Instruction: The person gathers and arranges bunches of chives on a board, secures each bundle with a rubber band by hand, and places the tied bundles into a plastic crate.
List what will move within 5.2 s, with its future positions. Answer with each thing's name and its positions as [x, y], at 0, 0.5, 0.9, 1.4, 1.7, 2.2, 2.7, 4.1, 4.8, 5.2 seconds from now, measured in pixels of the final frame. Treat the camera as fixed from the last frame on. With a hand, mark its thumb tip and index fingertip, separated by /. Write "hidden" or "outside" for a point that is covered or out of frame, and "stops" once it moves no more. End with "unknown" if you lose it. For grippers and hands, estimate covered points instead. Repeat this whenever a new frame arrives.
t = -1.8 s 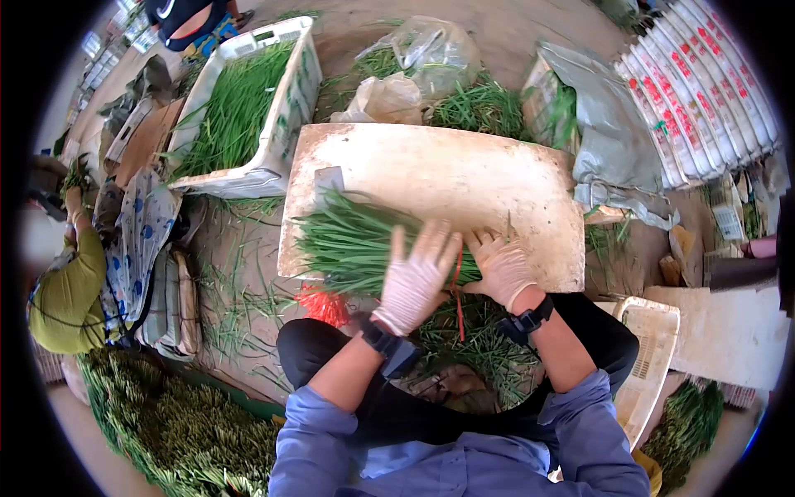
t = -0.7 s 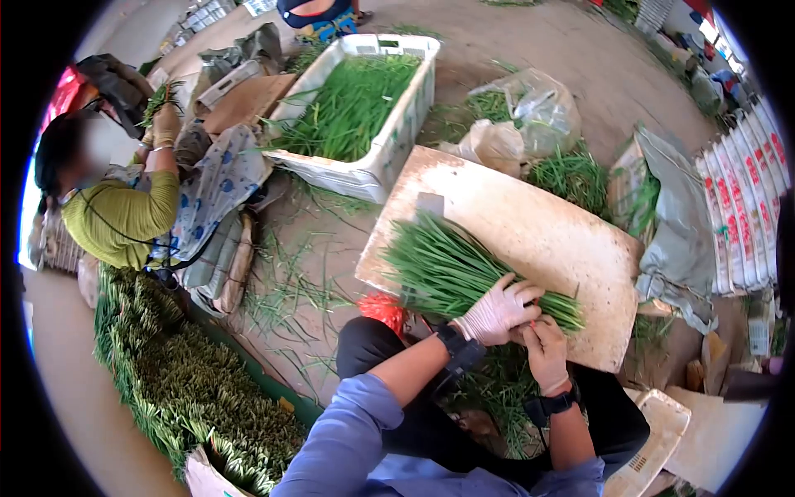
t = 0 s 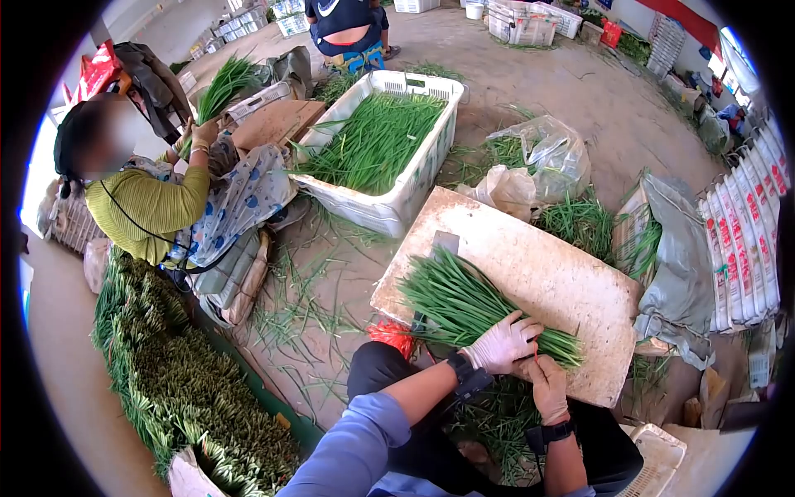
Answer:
tied bundle of chives: [482, 311] [485, 313] [486, 323] [516, 338] [517, 349] [514, 351] [513, 357] [563, 438] [579, 454] [592, 476]
red tie band: [532, 357] [523, 366] [512, 378] hidden hidden hidden [515, 413] [552, 455] [561, 478] [571, 492]
left hand: [524, 364]/[531, 348] [532, 358]/[535, 350] [528, 349]/[549, 326] [528, 358]/[554, 332] [530, 373]/[558, 349] [533, 376]/[558, 355] [528, 381]/[558, 347] [554, 467]/[572, 422] [584, 480]/[609, 410] outside/[648, 421]
right hand: [532, 364]/[529, 372] [527, 374]/[531, 385] [513, 389]/[508, 385] [514, 394]/[515, 399] [515, 406]/[514, 406] [515, 411]/[516, 417] [554, 421]/[556, 422] [527, 477]/[586, 429] [534, 477]/[583, 446] [543, 490]/[592, 459]

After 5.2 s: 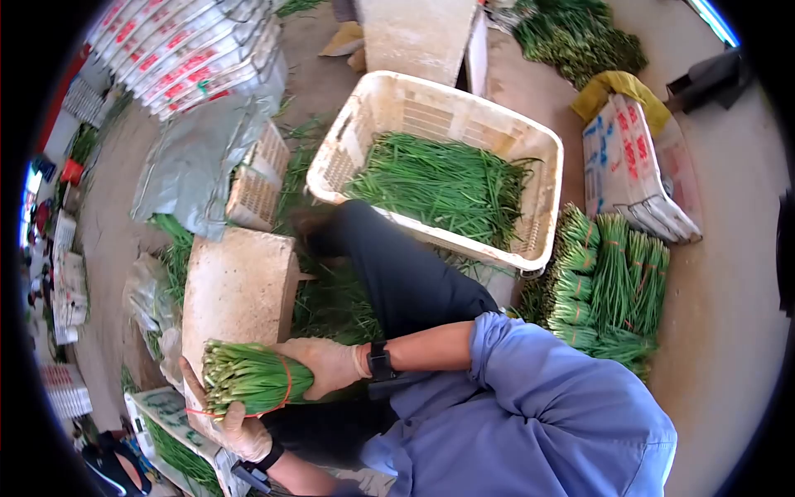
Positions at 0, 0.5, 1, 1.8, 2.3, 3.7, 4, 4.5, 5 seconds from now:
tied bundle of chives: [258, 378] [383, 207] [606, 232] [599, 269] [589, 265] hidden hidden hidden hidden
red tie band: [284, 388] [370, 190] [614, 178] [601, 244] [577, 241] hidden hidden hidden hidden
left hand: [238, 404]/[182, 363] [233, 344]/[233, 328] [250, 357]/[260, 352] [270, 366]/[273, 362] [277, 372]/[278, 371] [379, 457]/[380, 453] [374, 458]/[375, 453] [379, 457]/[381, 452] [397, 454]/[398, 448]
right hand: [307, 396]/[267, 348] [373, 245]/[347, 187] [615, 198]/[606, 194] [589, 257]/[614, 246] [595, 236]/[608, 217] [429, 211]/[421, 217] [427, 227]/[426, 214] [417, 233]/[424, 214] [416, 234]/[420, 216]

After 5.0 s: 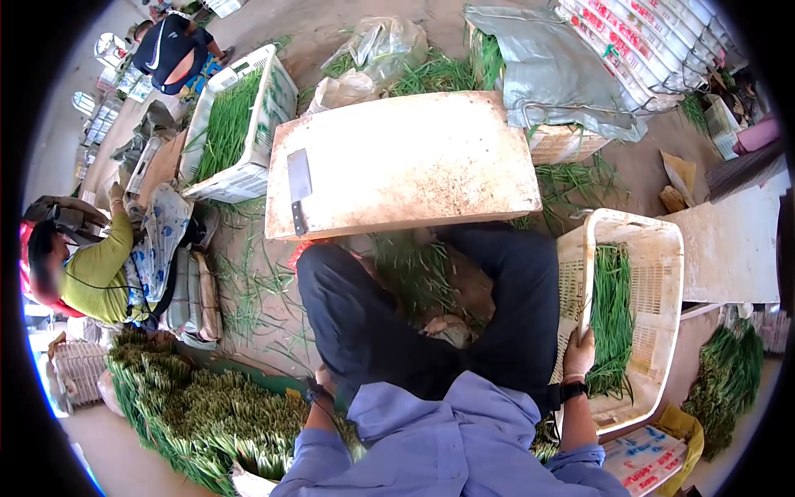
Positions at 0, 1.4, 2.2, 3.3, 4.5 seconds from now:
red tie band: hidden [295, 272] [405, 72] [446, 165] [430, 165]
left hand: [330, 359]/[335, 357] [295, 272]/[297, 270] [363, 144]/[376, 146] [396, 204]/[396, 205] [429, 203]/[421, 168]

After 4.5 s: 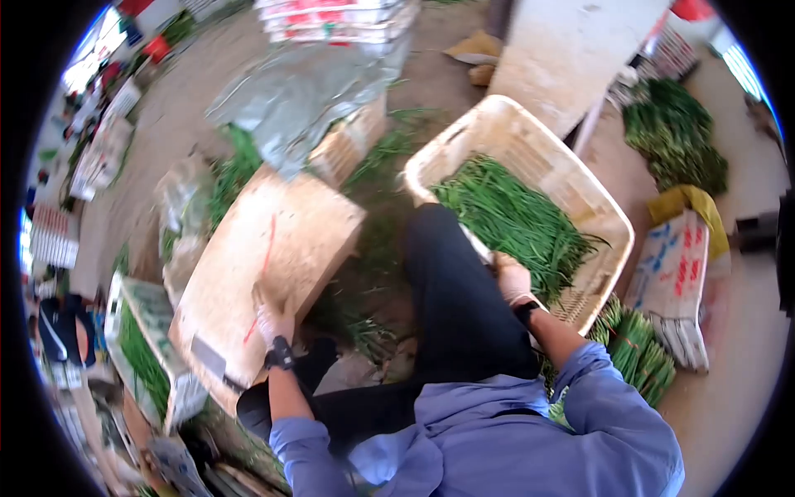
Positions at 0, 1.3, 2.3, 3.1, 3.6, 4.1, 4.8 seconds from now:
cream plastic crate: [522, 217] [519, 193] stops
small bunch of chives: hidden hidden hidden [479, 213] [470, 215] [492, 202] [442, 183]
left hand: [287, 298]/[258, 282] [314, 302]/[309, 315] [309, 290]/[304, 297] [315, 264]/[311, 275] [313, 266]/[309, 277] [314, 263]/[310, 271] [402, 148]/[405, 144]
right hand: [490, 266]/[495, 259] [544, 260]/[547, 261] [537, 212]/[536, 206] [472, 207]/[471, 209] [466, 214]/[467, 212] [481, 206]/[488, 208] [445, 191]/[447, 179]

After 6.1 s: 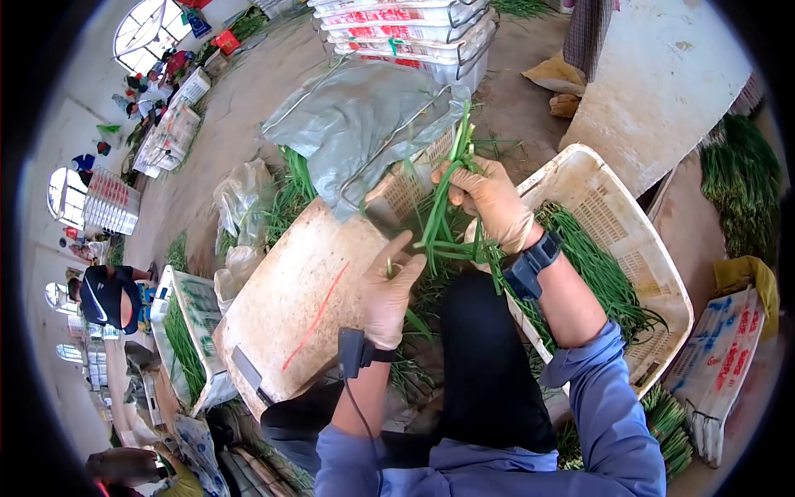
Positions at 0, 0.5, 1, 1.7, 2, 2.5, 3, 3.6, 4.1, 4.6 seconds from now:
small bunch of chives: [450, 211] [400, 253] [367, 328] [357, 327] [372, 329] [394, 331] [392, 333] [357, 354] stops
left hand: [418, 262]/[410, 240] [319, 278]/[329, 272] [344, 277]/[342, 259] [318, 287]/[328, 285] [324, 290]/[335, 285] [330, 317]/[337, 279] [391, 342]/[402, 313] [345, 314]/[351, 323] [343, 315]/[348, 321] [340, 315]/[345, 322]
right hand: [445, 166]/[437, 178] [439, 212]/[433, 200] [397, 271]/[397, 260] [431, 196]/[438, 174] [365, 299]/[372, 278] [356, 339]/[357, 319] [373, 339]/[380, 313] [516, 252]/[519, 233] [521, 246]/[522, 245] [516, 302]/[530, 284]

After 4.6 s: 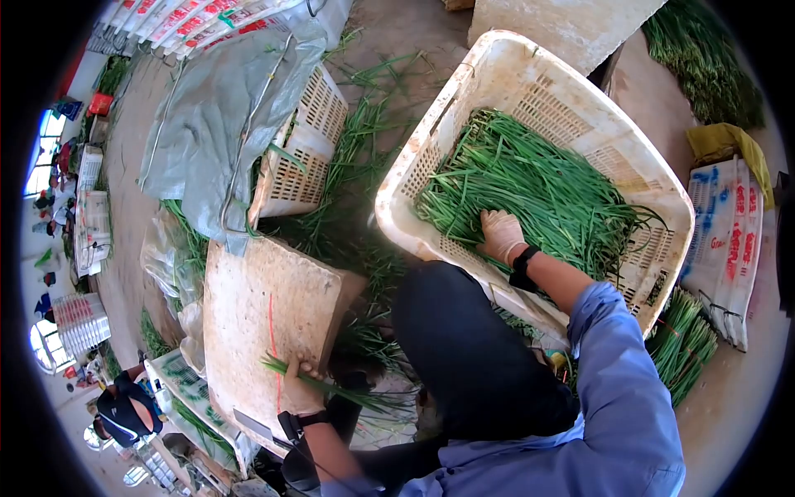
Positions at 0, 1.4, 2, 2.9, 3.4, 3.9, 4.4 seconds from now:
small bunch of chives: [325, 385] [328, 386] [328, 386] [325, 386] [323, 387] [306, 446] [547, 342]
large handful of chives: [491, 230] [489, 222] [500, 228] [492, 222] [531, 212] [571, 226] [609, 251]
left hand: [293, 353]/[300, 357] [294, 354]/[300, 357] [294, 354]/[300, 358] [293, 354]/[299, 359] [294, 358]/[300, 367] [209, 431]/[207, 418] [514, 295]/[521, 272]
right hand: [479, 248]/[488, 220] [490, 232]/[479, 204] [508, 243]/[501, 223] [493, 239]/[490, 207] [529, 220]/[525, 199] [571, 245]/[562, 213] [612, 275]/[601, 245]

